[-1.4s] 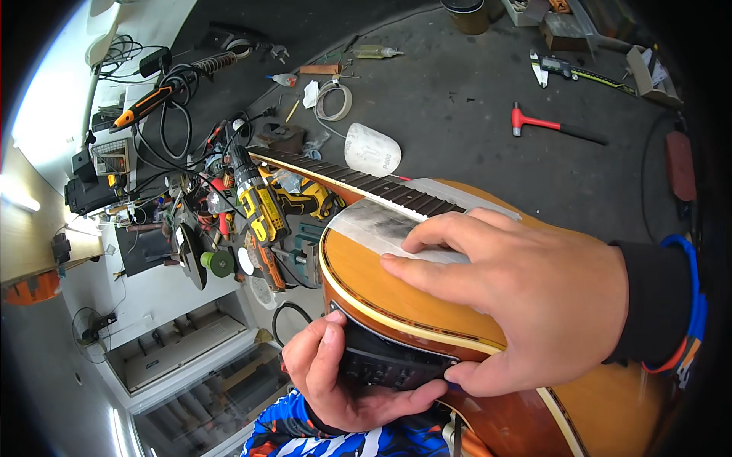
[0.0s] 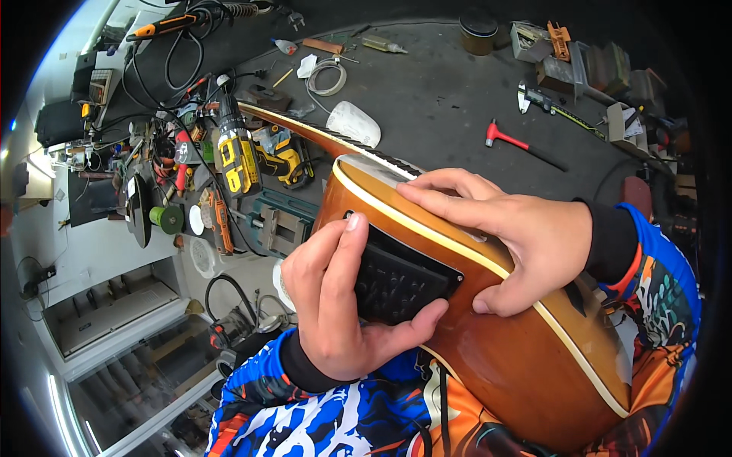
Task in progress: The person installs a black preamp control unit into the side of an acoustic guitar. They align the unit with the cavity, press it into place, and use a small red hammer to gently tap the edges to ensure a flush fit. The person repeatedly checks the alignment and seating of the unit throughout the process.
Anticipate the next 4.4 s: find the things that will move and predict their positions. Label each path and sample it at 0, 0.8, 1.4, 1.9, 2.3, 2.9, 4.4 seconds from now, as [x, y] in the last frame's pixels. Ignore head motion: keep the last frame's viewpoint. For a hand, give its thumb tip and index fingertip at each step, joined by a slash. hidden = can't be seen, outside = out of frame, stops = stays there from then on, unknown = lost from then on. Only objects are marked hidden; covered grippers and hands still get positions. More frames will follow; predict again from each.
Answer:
black preamp control unit: [395, 280] [391, 276] [387, 275] [391, 272] [392, 272] [394, 269] [396, 264]
left hand: [437, 304]/[353, 214] [428, 292]/[344, 204] [427, 288]/[344, 206] [427, 286]/[349, 200] [419, 285]/[348, 197] [426, 281]/[352, 201] [424, 275]/[357, 195]

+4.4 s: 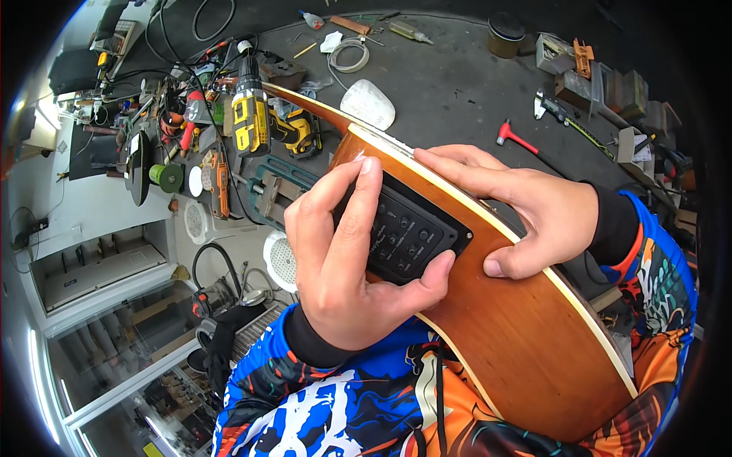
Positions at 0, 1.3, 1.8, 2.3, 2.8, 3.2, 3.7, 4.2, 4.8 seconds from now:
wooden acoustic guitar: [478, 288] [475, 289] [477, 289] [470, 288] [467, 286] [470, 274] [472, 265] [467, 261] [467, 255]
black preamp control unit: [400, 232] [395, 233] [397, 233] [396, 229] [397, 229] [395, 219] [395, 211] stops
left hand: [425, 251]/[372, 154] [429, 253]/[366, 157] [426, 251]/[368, 158] [423, 249]/[371, 161] [430, 250]/[371, 170] [434, 243]/[376, 167] [434, 237]/[378, 160] [424, 237]/[369, 159] [418, 243]/[360, 152]
right hand: [495, 271]/[421, 156] [491, 271]/[418, 157] [489, 267]/[417, 157] [480, 268]/[412, 155] [420, 212]/[403, 161] [426, 212]/[404, 155] [426, 204]/[403, 153] [440, 185]/[410, 156] [438, 189]/[414, 154]

